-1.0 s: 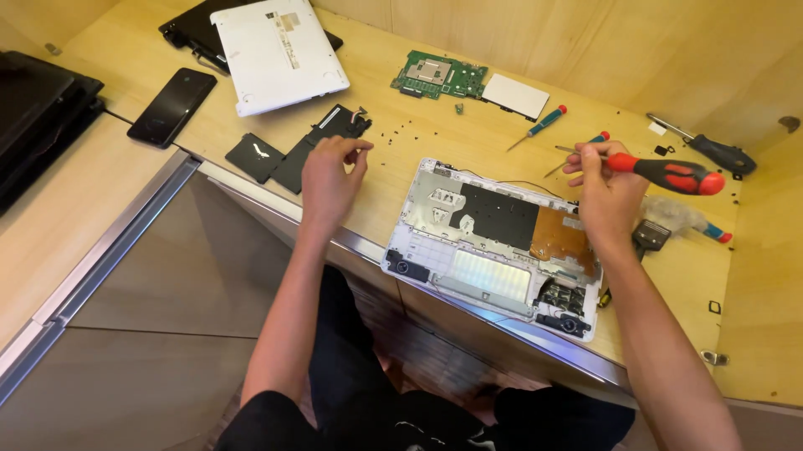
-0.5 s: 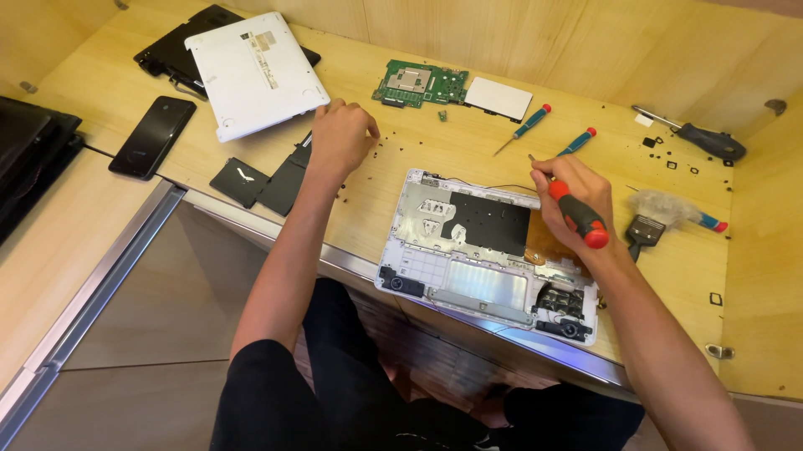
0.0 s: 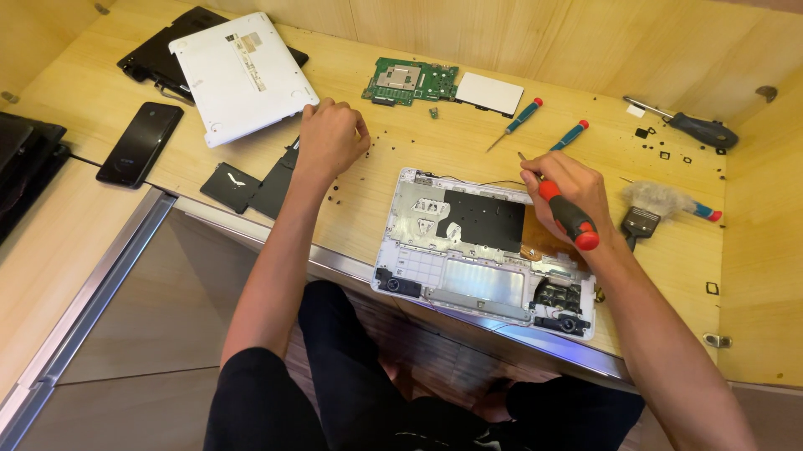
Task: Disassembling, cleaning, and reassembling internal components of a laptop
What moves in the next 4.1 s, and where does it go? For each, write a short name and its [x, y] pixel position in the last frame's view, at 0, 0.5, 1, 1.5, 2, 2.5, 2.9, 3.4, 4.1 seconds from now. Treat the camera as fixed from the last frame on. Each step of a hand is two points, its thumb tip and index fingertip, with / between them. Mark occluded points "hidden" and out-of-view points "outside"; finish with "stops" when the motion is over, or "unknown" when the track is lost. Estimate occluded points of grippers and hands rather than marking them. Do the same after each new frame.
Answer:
red and black screwdriver: [561, 207] [554, 210] [547, 215] [548, 217] [580, 159] [505, 123] [495, 129] [497, 133] [446, 124]
left hand: [366, 140]/[363, 137] [427, 188]/[427, 183] [426, 184]/[429, 184] [424, 188]/[431, 185] [425, 192]/[427, 185] [424, 189]/[427, 183] [424, 188]/[428, 183] [425, 186]/[429, 180] [431, 181]/[430, 170]
right hand: [524, 173]/[523, 173] [518, 178]/[516, 179] [514, 183]/[512, 182] [513, 184]/[512, 180] [503, 166]/[498, 176] [447, 152]/[449, 165] [441, 155]/[445, 169] [441, 158]/[446, 170] [419, 165]/[440, 164]

